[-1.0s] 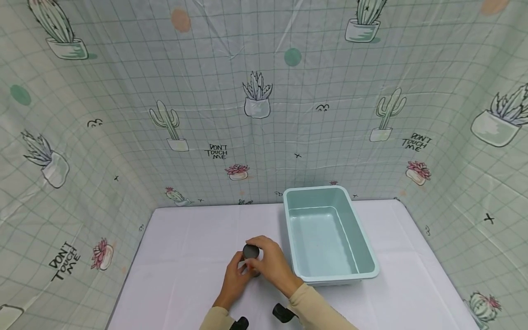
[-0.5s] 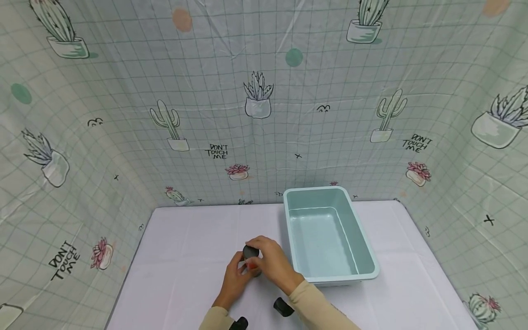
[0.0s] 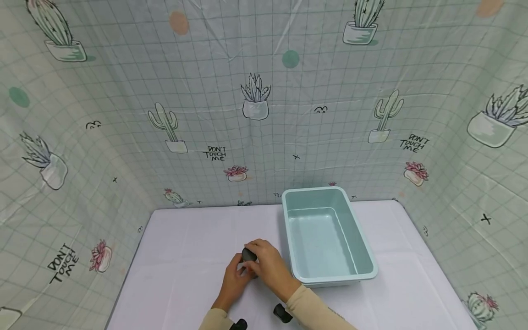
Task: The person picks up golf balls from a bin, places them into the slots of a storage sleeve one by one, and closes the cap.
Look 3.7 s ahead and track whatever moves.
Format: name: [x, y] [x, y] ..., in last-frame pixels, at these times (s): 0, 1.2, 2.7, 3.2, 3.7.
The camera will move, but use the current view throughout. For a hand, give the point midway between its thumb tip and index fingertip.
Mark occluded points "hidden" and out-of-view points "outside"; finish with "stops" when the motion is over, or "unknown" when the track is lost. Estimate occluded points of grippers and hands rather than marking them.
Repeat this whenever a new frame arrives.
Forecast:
right hand: [247, 252] [247, 252] [247, 252] [248, 251] [263, 242]

